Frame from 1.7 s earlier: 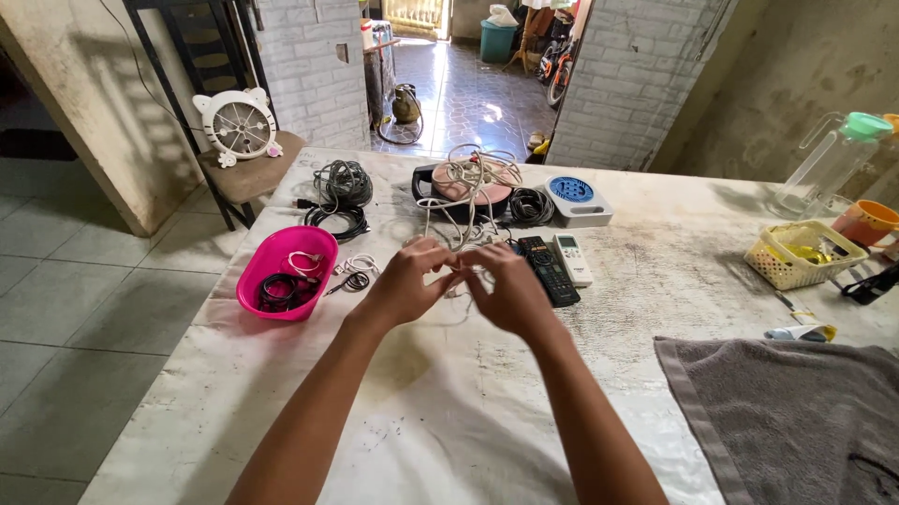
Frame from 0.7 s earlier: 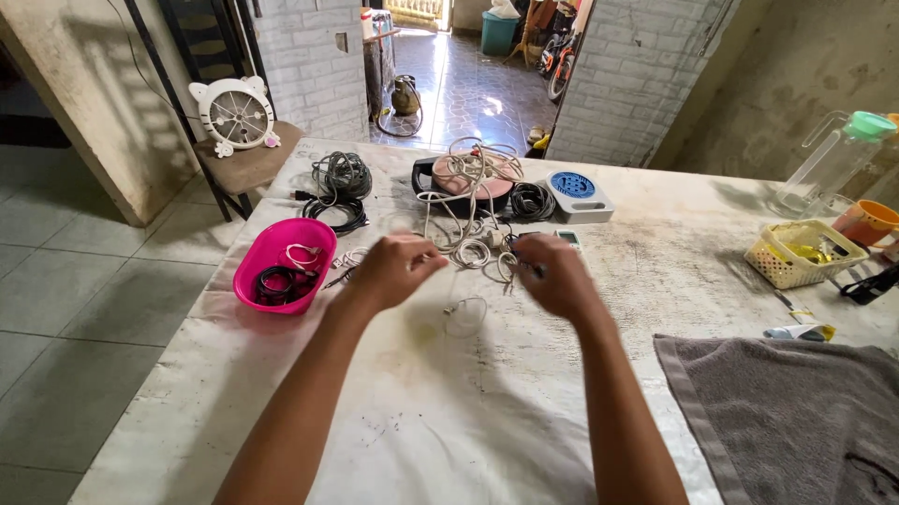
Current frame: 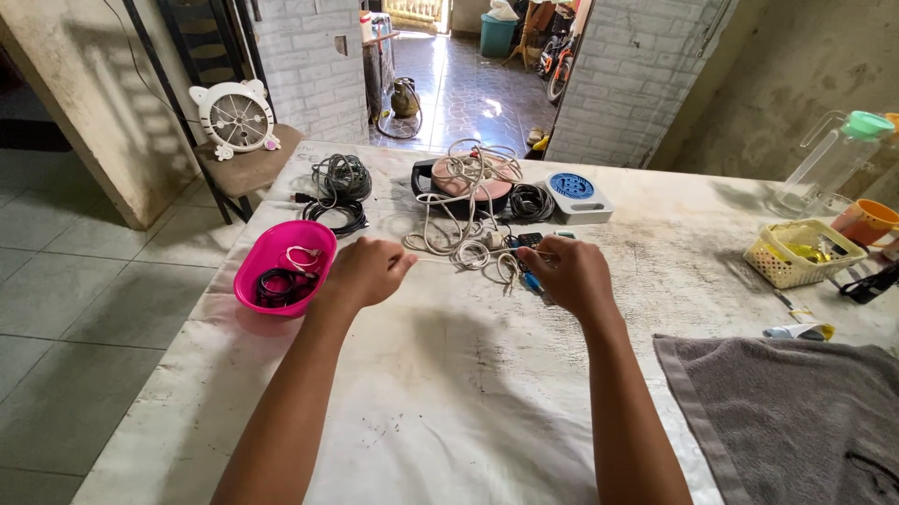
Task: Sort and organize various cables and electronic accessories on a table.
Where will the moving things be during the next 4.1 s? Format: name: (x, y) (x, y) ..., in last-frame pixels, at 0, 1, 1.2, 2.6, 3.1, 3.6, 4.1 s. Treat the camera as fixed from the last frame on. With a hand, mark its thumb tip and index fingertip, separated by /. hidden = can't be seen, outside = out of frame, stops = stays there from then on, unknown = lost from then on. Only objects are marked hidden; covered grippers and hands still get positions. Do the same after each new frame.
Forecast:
thin white USB cable: (464, 254) (502, 262) (483, 281) (540, 314) (457, 267) (454, 290) (437, 320)
left hand: (414, 258)/(399, 267) (433, 250)/(421, 267) (454, 262)/(449, 275) (442, 289)/(445, 287) (383, 261)/(385, 261) (410, 282)/(418, 278) (393, 299)/(390, 295)
right hand: (520, 253)/(535, 260) (571, 273)/(587, 292) (508, 298)/(512, 251) (464, 294)/(476, 302) (491, 279)/(494, 288) (489, 283)/(493, 253) (467, 328)/(455, 292)

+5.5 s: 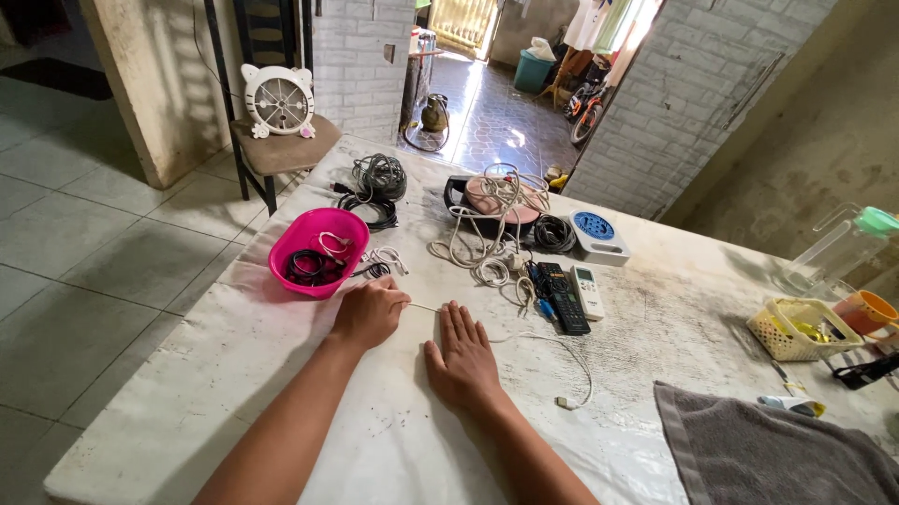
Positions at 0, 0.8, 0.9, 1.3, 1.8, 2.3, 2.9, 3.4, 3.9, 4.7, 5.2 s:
thin white USB cable: (508, 338) (491, 331) (496, 330) (498, 349) (521, 336) (510, 337) (512, 345) (517, 318) (514, 318) (511, 330) (488, 323)
left hand: (407, 302)/(407, 305) (408, 299)/(407, 304) (407, 298)/(406, 303) (408, 306)/(419, 294) (446, 343)/(455, 308) (449, 338)/(455, 309) (439, 320)/(435, 321) (422, 312)/(424, 309) (451, 353)/(463, 325) (429, 321)/(436, 315) (437, 315)/(442, 312)
right hand: (430, 343)/(449, 306) (520, 361)/(537, 327) (533, 362)/(551, 328) (536, 370)/(560, 333) (454, 350)/(470, 313) (532, 362)/(547, 329) (571, 354)/(585, 365) (602, 350)/(602, 335) (462, 352)/(473, 314) (540, 354)/(555, 337) (499, 335)/(504, 332)

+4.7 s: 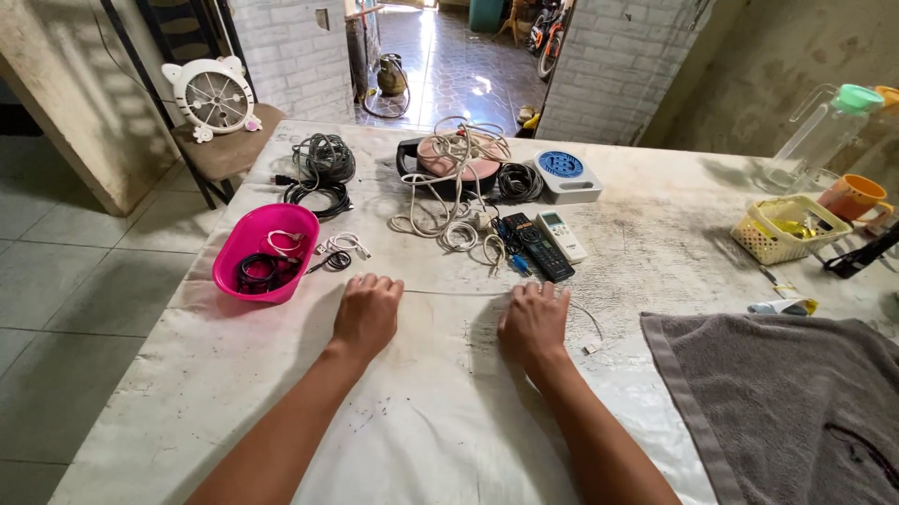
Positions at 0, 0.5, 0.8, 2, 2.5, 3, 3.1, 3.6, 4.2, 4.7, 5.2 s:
thin white USB cable: (478, 293) (450, 292) (466, 285) (445, 286) (435, 265) (424, 265) (425, 267) (411, 265) (411, 271) (420, 273) (429, 284)
left hand: (389, 302)/(396, 294) (396, 294)/(400, 290) (418, 297)/(416, 297) (429, 297)/(433, 305) (419, 262)/(427, 271) (424, 264)/(433, 266) (426, 270)/(429, 275) (397, 257)/(402, 275) (408, 264)/(417, 272) (427, 274)/(422, 280) (421, 287)/(429, 300)
right hand: (511, 312)/(525, 291) (464, 302)/(469, 298) (478, 286)/(483, 286) (458, 288)/(450, 277) (450, 271)/(450, 261) (435, 287)/(432, 282) (434, 282)/(434, 276) (457, 263)/(463, 258) (430, 295)/(419, 286) (447, 287)/(439, 287) (451, 269)/(447, 264)

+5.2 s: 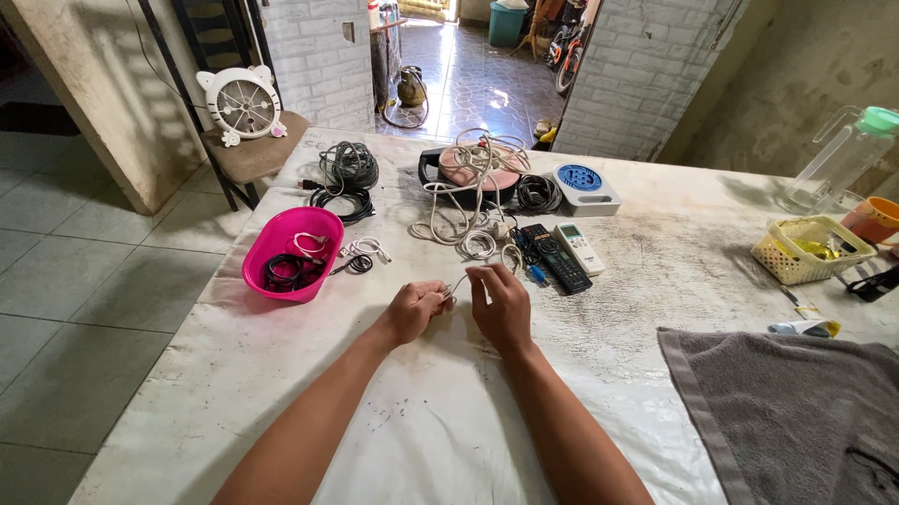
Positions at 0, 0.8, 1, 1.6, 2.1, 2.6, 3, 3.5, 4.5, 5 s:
thin white USB cable: (448, 292) (435, 279) (440, 281) (465, 281) (452, 285) (445, 292) stops
left hand: (440, 294)/(447, 308) (420, 267)/(425, 285) (424, 268)/(430, 286) (443, 287)/(438, 294) (445, 283)/(449, 283) (437, 277)/(433, 286) (439, 278)/(435, 281) (443, 285)/(433, 283) (446, 293)/(436, 295) (441, 287)/(437, 289)
right hand: (471, 277)/(467, 272) (453, 297)/(446, 276) (458, 296)/(438, 279) (473, 276)/(477, 281) (461, 289)/(464, 291) (466, 282)/(466, 280) (455, 285)/(450, 280) (450, 289)/(451, 285) (452, 287)/(452, 286) (447, 291)/(459, 295)

